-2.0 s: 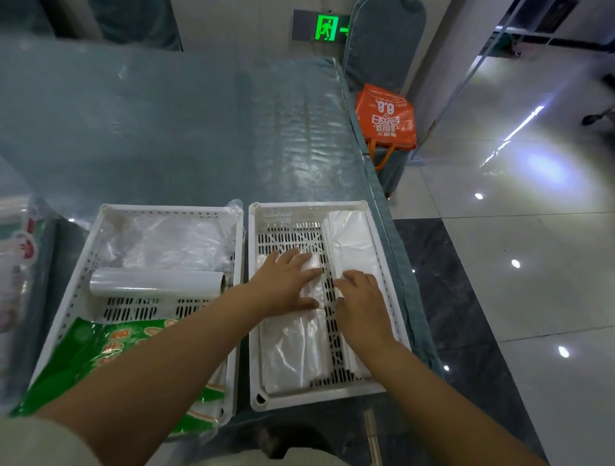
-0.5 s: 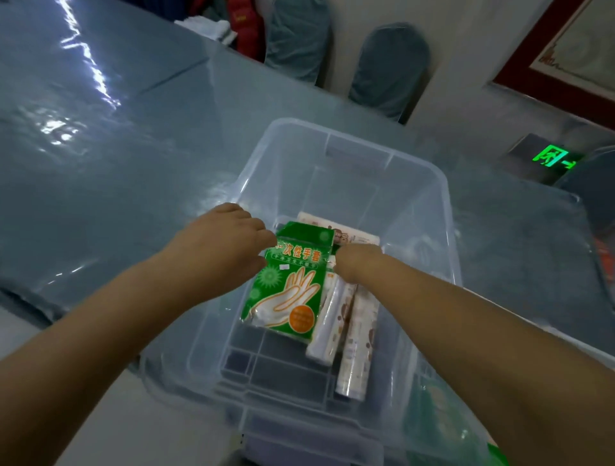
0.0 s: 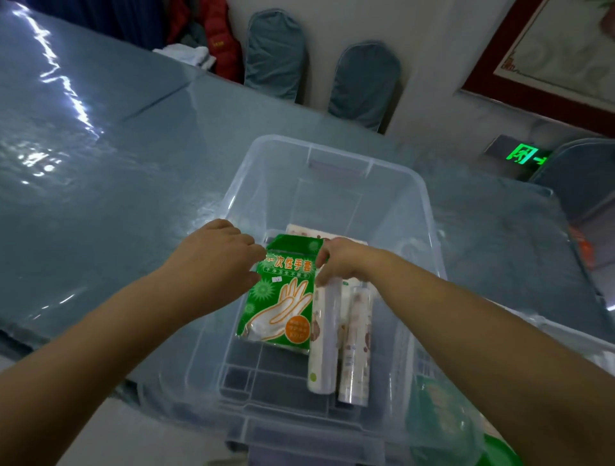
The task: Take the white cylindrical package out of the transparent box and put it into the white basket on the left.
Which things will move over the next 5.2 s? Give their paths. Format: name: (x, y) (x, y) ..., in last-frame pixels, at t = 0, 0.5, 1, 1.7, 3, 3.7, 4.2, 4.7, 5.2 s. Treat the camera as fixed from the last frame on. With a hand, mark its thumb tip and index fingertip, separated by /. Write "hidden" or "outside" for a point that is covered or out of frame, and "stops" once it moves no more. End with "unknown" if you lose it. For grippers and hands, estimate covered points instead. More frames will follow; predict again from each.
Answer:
white roll with printed label: (325, 334) (302, 208) (298, 187) (313, 201) (588, 327) (479, 391) (486, 397) (497, 406) (503, 415)
white roll with printed label: (357, 344) (357, 344) (358, 357) (358, 316) (506, 388) (490, 373) (487, 368) (498, 377) (503, 390)
bunch of thin clear plastic gloves: (482, 324) (482, 324) (482, 324) (482, 324) (482, 324) (482, 324) (482, 324) (463, 313) (451, 316)
left hand: (266, 266)/(271, 249) (309, 240)/(298, 213) (306, 218)/(288, 189) (322, 227)/(298, 204) (600, 360)/(563, 328) (473, 417)/(478, 377) (477, 426)/(480, 386) (495, 410)/(487, 337) (499, 432)/(491, 349)
right hand: (316, 285)/(316, 269) (342, 169)/(347, 163) (345, 302)/(352, 295) (364, 275)/(393, 273) (527, 419)/(535, 388) (519, 404)/(523, 383) (525, 338)/(516, 324) (482, 334)/(467, 321) (468, 339)/(460, 305)

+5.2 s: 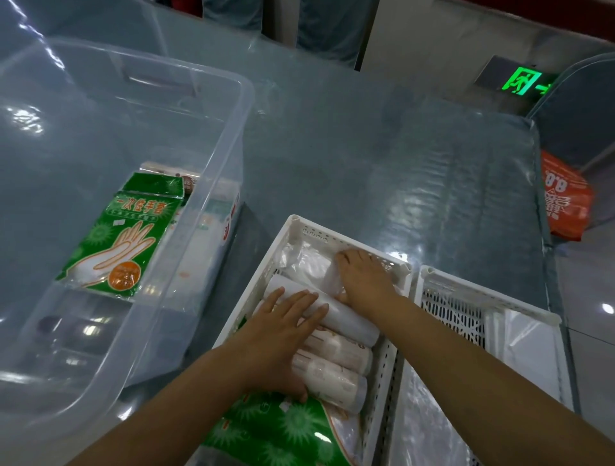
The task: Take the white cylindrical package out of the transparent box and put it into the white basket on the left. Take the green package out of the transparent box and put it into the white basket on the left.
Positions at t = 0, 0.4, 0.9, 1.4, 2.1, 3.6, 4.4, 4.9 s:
white roll with printed label: (317, 375) (317, 375) (322, 364) (339, 325) (335, 332) hidden hidden hidden
white roll with printed label: (329, 347) (329, 347) (336, 338) (355, 302) (322, 352) stops
green disposable glove package: (123, 235) (123, 235) (123, 235) (123, 235) (123, 235) (127, 242) (94, 119) (251, 174)
plain white plastic bag roll: (325, 310) (325, 310) (332, 303) (344, 262) (329, 269) stops
bunch of thin clear plastic gloves: (317, 264) (316, 267) (343, 208) (379, 213) (338, 206) (327, 283) stops
left hand: (310, 393)/(329, 301) (311, 389)/(324, 305) (313, 372)/(339, 309) (324, 325)/(355, 281) (318, 310)/(334, 268) (168, 192)/(178, 181) (50, 89)/(60, 79) (202, 102)/(214, 68)
right hand: (335, 292)/(336, 253) (335, 286)/(340, 273) (380, 245)/(388, 251) (410, 249)/(420, 258) (372, 239)/(385, 246) (310, 248)/(303, 219) (257, 201)/(245, 184) (371, 181)/(358, 196)

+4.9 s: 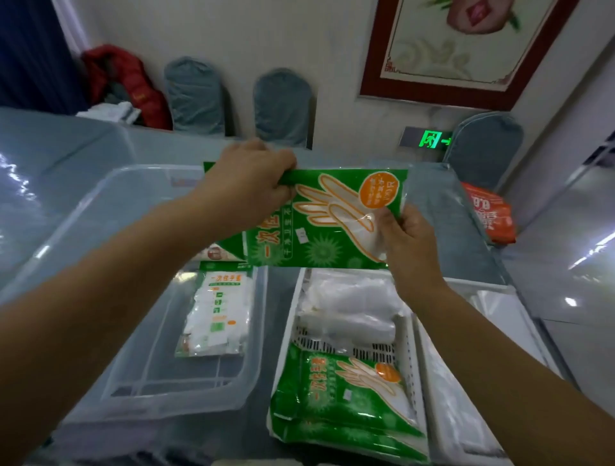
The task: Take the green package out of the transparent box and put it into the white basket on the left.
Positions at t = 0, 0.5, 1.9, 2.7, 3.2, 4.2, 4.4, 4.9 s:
green disposable glove package: (312, 217) (369, 321) (343, 365) (357, 368) (306, 348) stops
bunch of thin clear plastic gloves: (348, 306) (348, 306) (348, 306) (336, 306) (344, 322) (347, 374) (348, 378) (371, 375)
left hand: (296, 185)/(295, 170) (358, 373)/(392, 313) (353, 409)/(348, 411) (359, 404)/(353, 362) (344, 380)/(337, 350) (352, 383)/(334, 335) (363, 388)/(350, 336) (390, 397)/(380, 340)
right hand: (378, 206)/(374, 214) (413, 315)/(408, 319) (373, 397)/(359, 368) (357, 314)/(349, 275) (357, 310)/(362, 303) (364, 379)/(352, 345) (364, 390)/(352, 359) (410, 353)/(397, 347)

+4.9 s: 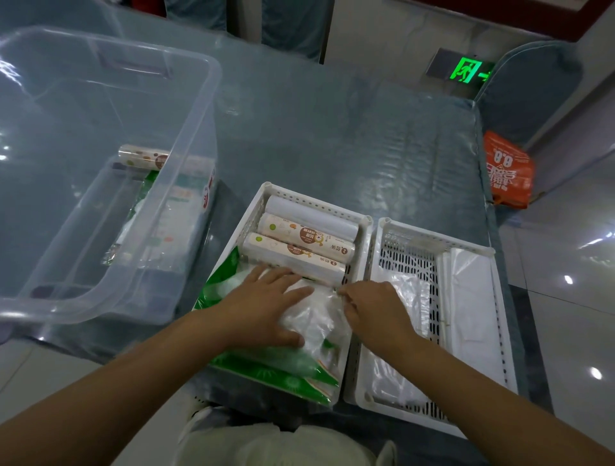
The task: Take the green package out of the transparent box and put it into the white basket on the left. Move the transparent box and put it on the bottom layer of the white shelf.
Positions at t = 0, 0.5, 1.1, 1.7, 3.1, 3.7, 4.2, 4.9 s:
transparent plastic storage box: (101, 178) (101, 178) (101, 178) (101, 178) (101, 178) (143, 191) (149, 121) outside
bunch of thin clear plastic gloves: (303, 315) (296, 306) (288, 308) (286, 308) (279, 313) stops
left hand: (306, 340)/(316, 282) (305, 341)/(311, 293) (285, 386)/(302, 305) (268, 391)/(297, 316) (43, 281)/(82, 228) outside outside (614, 336)/outside
right hand: (347, 300)/(336, 291) (336, 292)/(324, 285) (336, 283)/(329, 278) (336, 350)/(326, 339) (168, 254)/(170, 265) (123, 213)/(138, 199) (142, 190)/(150, 179) unknown

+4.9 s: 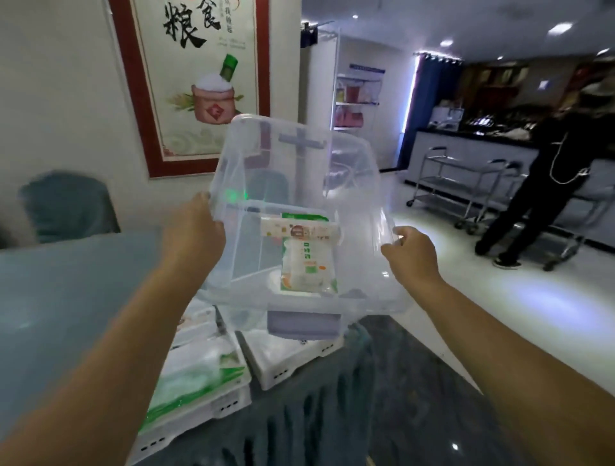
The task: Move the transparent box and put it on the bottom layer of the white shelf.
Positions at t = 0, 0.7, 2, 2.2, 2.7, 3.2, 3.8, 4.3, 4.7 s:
transparent plastic storage box: (301, 226) (451, 261) (445, 247) (433, 239) (413, 211) (394, 193) (374, 177) (367, 172) (358, 166)
left hand: (213, 219)/(210, 198) (414, 241)/(413, 233) (432, 229)/(430, 227) (419, 221)/(417, 220) (399, 194)/(395, 193) (385, 177)/(381, 177) (363, 161)/(360, 161) (358, 157)/(357, 157) (351, 153)/(349, 153)
right hand: (386, 246)/(392, 228) (538, 273)/(544, 264) (489, 226)/(489, 224) (470, 217)/(471, 216) (440, 191)/(441, 191) (417, 176)/(417, 175) (390, 163)/(391, 163) (381, 160)/(382, 160) (372, 152)/(373, 152)

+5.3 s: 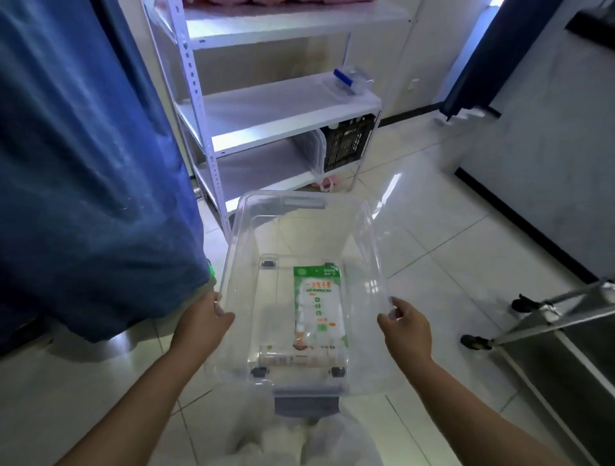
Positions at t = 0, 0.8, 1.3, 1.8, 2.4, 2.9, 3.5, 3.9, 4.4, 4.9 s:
transparent plastic storage box: (303, 298) (308, 197) (281, 191) (273, 188) (267, 180) (269, 173) stops
transparent plastic box lid: (309, 151) (309, 151) (309, 151) (309, 151) (309, 151) (309, 151) (306, 157) (303, 166) (270, 174) (267, 175)
left hand: (229, 314)/(222, 305) (273, 198)/(263, 197) (249, 188)/(242, 188) (244, 183)/(239, 184) (237, 170)/(231, 169) (253, 173)/(245, 167) (256, 185)/(242, 181) (251, 190)/(240, 185) (233, 196)/(229, 192) (243, 192)/(235, 190)
right hand: (380, 315)/(385, 298) (358, 180)/(355, 177) (317, 171)/(317, 167) (300, 165)/(300, 160) (291, 153)/(291, 152) (317, 130)/(325, 131) (306, 150)/(309, 148) (287, 169)/(292, 165) (246, 189)/(250, 181) (266, 174)/(265, 168)

